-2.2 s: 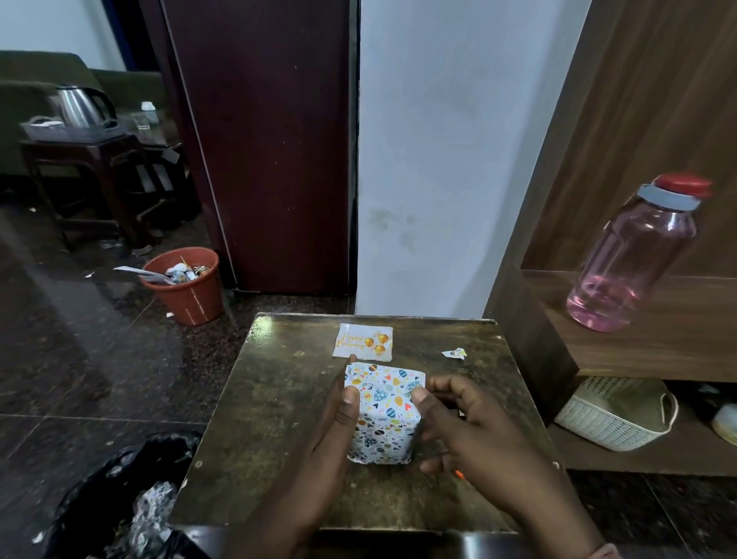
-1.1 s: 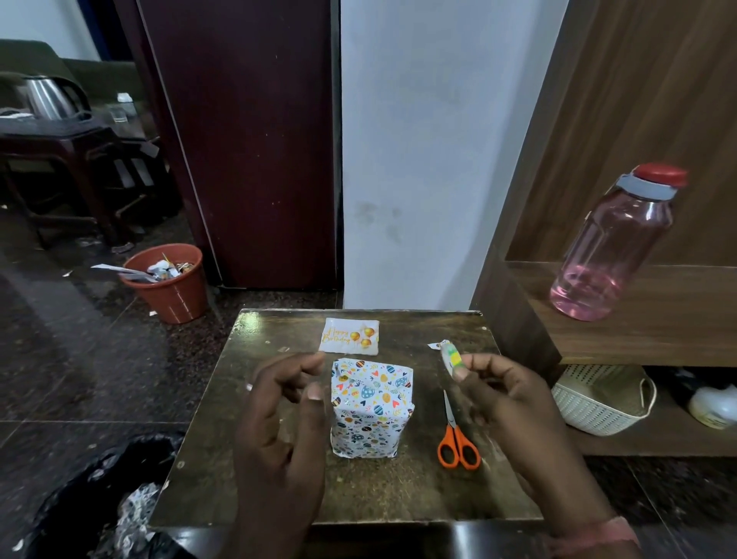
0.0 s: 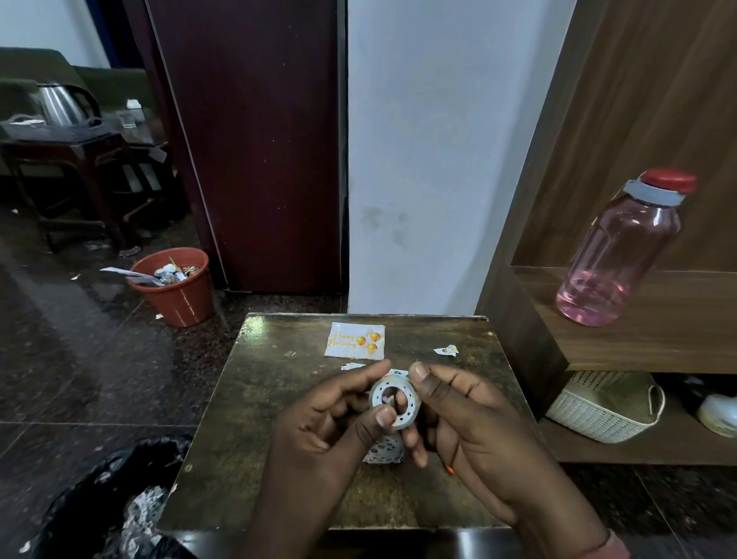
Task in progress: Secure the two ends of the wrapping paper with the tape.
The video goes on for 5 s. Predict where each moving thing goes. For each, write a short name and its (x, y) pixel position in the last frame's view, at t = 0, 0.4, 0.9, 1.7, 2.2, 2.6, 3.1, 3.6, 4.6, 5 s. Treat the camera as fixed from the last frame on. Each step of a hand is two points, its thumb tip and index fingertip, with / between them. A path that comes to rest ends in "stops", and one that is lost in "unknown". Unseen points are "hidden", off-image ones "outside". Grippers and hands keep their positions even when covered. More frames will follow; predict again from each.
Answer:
green and yellow tape roll: (394, 401) (387, 406) (369, 416) (375, 444) (374, 460) (371, 450) (367, 439) (367, 439) (349, 421) (346, 422)
orange-handled scissors: (450, 468) (450, 468) (450, 468) (450, 468) (450, 468) (450, 468) (450, 468) (451, 442) (419, 448) (407, 453)
left hand: (391, 414)/(387, 365) (383, 411)/(381, 371) (373, 417)/(376, 375) (388, 437)/(396, 434) (381, 465)/(437, 412) unknown
right hand: (411, 371)/(388, 395) (409, 404)/(398, 405) (403, 386)/(398, 393) (415, 365)/(413, 384) (424, 358)/(421, 377) (422, 356)/(417, 369) (476, 433)/(490, 451) (453, 443)/(467, 450) (419, 485)/(409, 489) (412, 487)/(398, 494)

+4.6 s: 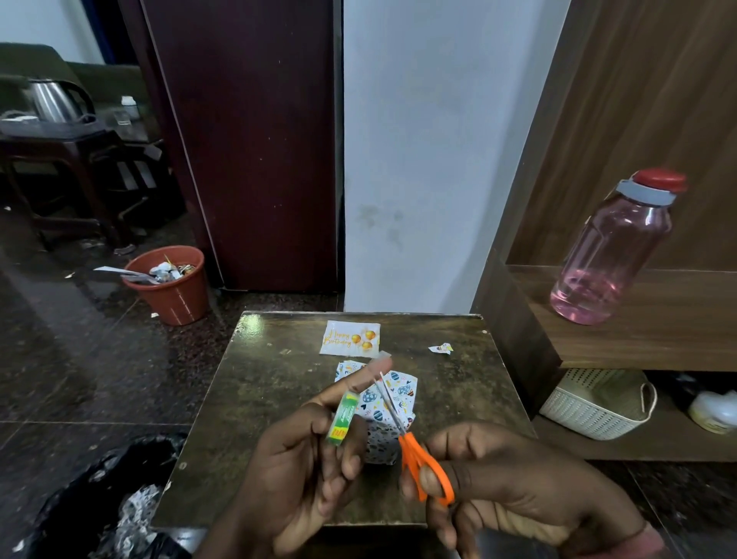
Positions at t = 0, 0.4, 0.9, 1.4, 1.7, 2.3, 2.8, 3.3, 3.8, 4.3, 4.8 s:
green and yellow tape roll: (342, 418) (339, 419) (334, 430) (336, 425) (348, 420) (356, 424) (363, 430) (364, 439) (366, 450) (349, 421) (348, 416)
orange-handled scissors: (409, 444) (397, 448) (403, 429) (464, 380) (469, 417) (463, 433) stops
small strip of clear tape: hidden hidden (391, 368) (378, 363) (371, 359) (376, 361) (378, 364) (380, 367) (384, 369) (364, 357) (361, 348)
left hand: (351, 429)/(387, 371) (347, 425)/(388, 373) (357, 430)/(395, 380) (361, 429)/(389, 370) (359, 420)/(382, 364) (374, 422)/(392, 367) (382, 442)/(395, 367) (386, 446)/(399, 371) (384, 446)/(402, 374) (362, 421)/(380, 361) (381, 415)/(374, 350)
right hand: (410, 480)/(401, 485) (403, 483)/(390, 490) (407, 459)/(403, 468) (447, 398)/(468, 427) (468, 417)/(487, 432) (420, 350)/(413, 365) (365, 414)/(362, 403) (367, 408)/(368, 415) (372, 412)/(378, 430) (373, 397)/(382, 426) (365, 393)/(366, 363)

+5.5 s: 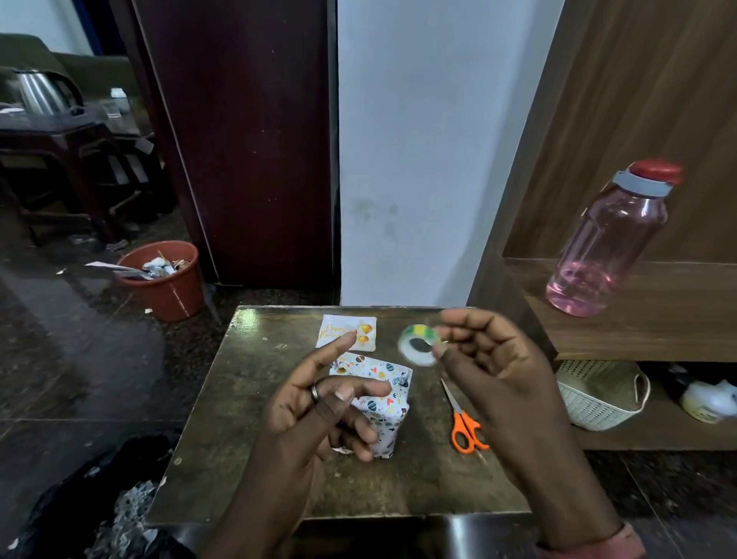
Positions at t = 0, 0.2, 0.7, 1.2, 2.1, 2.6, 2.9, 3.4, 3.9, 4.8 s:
green and yellow tape roll: (420, 345) (470, 355) (460, 394) (458, 399) hidden hidden hidden hidden hidden hidden
small strip of clear tape: (348, 337) (323, 333) (313, 332) (317, 334) (348, 362) (346, 370) (367, 362) (355, 371) (348, 364) (340, 371)
left hand: (364, 394)/(356, 337) (323, 382)/(331, 338) (314, 376)/(317, 339) (324, 380)/(323, 342) (342, 378)/(350, 366) (336, 384)/(342, 348) (339, 388)/(345, 344) (340, 380)/(352, 374) (328, 374)/(342, 365) (328, 371)/(344, 364)
right hand: (433, 349)/(440, 322) (473, 367)/(469, 348) (466, 407)/(456, 387) (464, 412)/(453, 394) (354, 366)/(359, 341) (361, 369)/(364, 375) (368, 368)/(377, 362) (358, 380)/(356, 358) (350, 383)/(351, 360) (348, 366)/(351, 379)

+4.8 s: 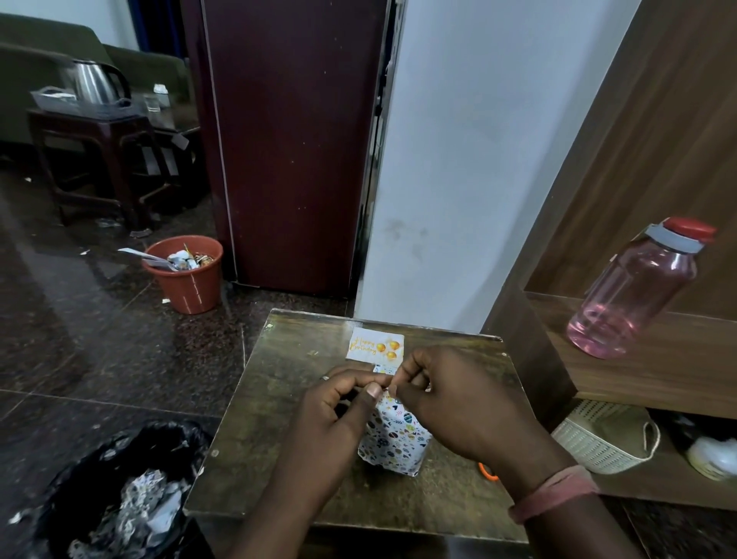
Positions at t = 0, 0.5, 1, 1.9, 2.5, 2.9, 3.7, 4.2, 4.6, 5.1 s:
box wrapped in colorful patterned paper: (394, 426) (394, 426) (394, 426) (408, 408) (398, 407) (403, 410) (389, 410) (397, 409) (386, 407) (395, 411)
left hand: (376, 383)/(394, 378) (387, 391)/(394, 379) (386, 397)/(386, 356) (376, 374)/(393, 358) (377, 400)/(369, 368) (387, 416)/(369, 358) (356, 379)/(367, 358) (367, 384)/(379, 360) (338, 357)/(374, 365) (354, 371)/(375, 357)
right hand: (397, 380)/(399, 394) (394, 385)/(398, 395) (404, 376)/(411, 372) (433, 384)/(417, 381) (460, 385)/(415, 423) (479, 370)/(418, 394) (441, 377)/(418, 370) (446, 377)/(423, 361) (431, 380)/(418, 367) (438, 375)/(412, 363)

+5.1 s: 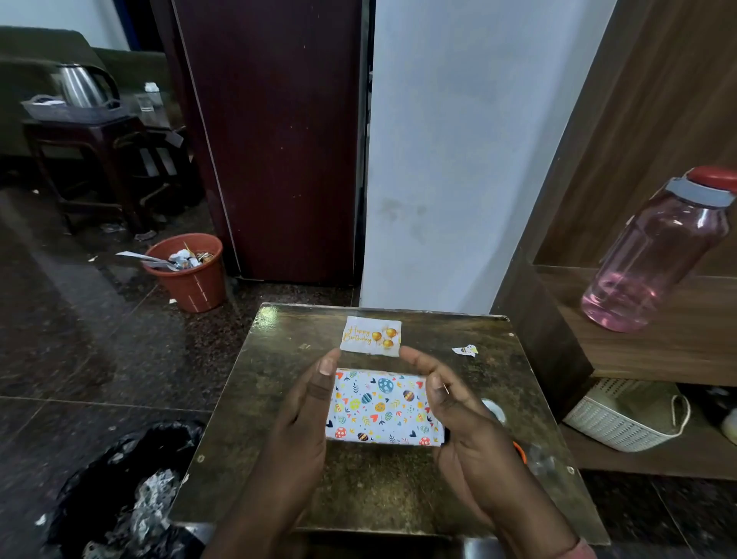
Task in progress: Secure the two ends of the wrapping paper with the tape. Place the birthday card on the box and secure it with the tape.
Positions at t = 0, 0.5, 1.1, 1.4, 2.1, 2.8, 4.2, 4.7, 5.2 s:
box wrapped in colorful patterned paper: (385, 407) (387, 397) (387, 400) (384, 403) (393, 439) (393, 442) (393, 457) stops
white birthday card with gold balloons: (371, 337) (371, 337) (371, 337) (371, 337) (371, 337) (371, 337) (363, 341) (363, 360) (381, 334)
left hand: (329, 368)/(356, 350) (342, 366)/(358, 346) (341, 366)/(359, 349) (344, 373)/(355, 354) (371, 401)/(356, 375) (360, 401)/(353, 373) (356, 395)/(349, 381) (355, 396)/(357, 400) (355, 393)/(358, 397)
right hand: (423, 367)/(399, 354) (430, 369)/(418, 350) (431, 375)/(414, 352) (421, 380)/(417, 348) (418, 395)/(424, 392) (419, 399)/(427, 419) (376, 372)/(378, 355) (388, 375)/(379, 341) (403, 338)/(403, 335)

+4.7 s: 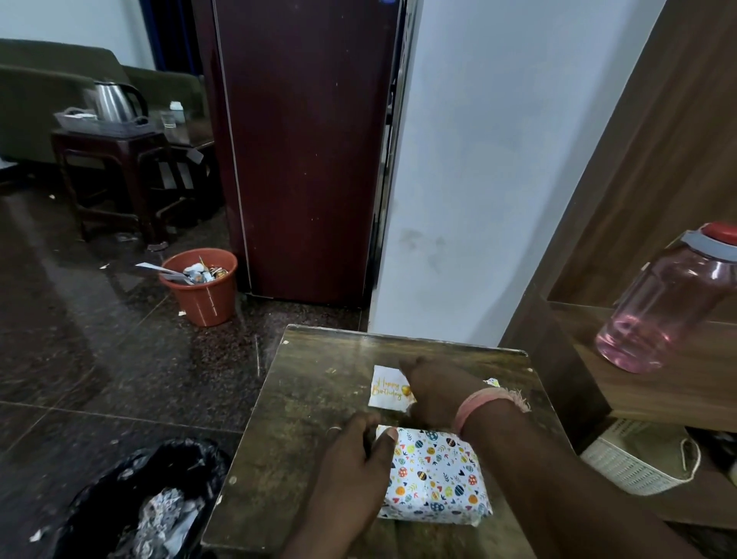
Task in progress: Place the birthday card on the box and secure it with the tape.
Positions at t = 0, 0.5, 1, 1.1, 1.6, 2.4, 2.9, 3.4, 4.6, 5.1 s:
green and yellow tape roll: (514, 449) (514, 449) (514, 449) (514, 449) (514, 449) (514, 449) (515, 433) (446, 518) (419, 523) (439, 512)
white birthday card with gold balloons: (394, 388) (416, 365) (444, 469) (440, 475) (440, 476) (467, 504) stops
left hand: (390, 425)/(393, 430) (389, 422)/(391, 426) (399, 430)/(412, 398) (406, 449)/(421, 409) (412, 452)/(414, 429) (412, 434)/(411, 406) (408, 454)/(425, 437) (456, 525)/(451, 472) (455, 525)/(434, 527) (450, 514)/(443, 531)
right hand: (414, 404)/(405, 370) (431, 368)/(431, 366) (458, 449)/(449, 442) (450, 451)/(442, 436) (454, 442)/(440, 429) (542, 466)/(521, 448) (527, 456)/(515, 442) (452, 548)/(448, 548) (460, 491)/(459, 503) (450, 492)/(461, 494)

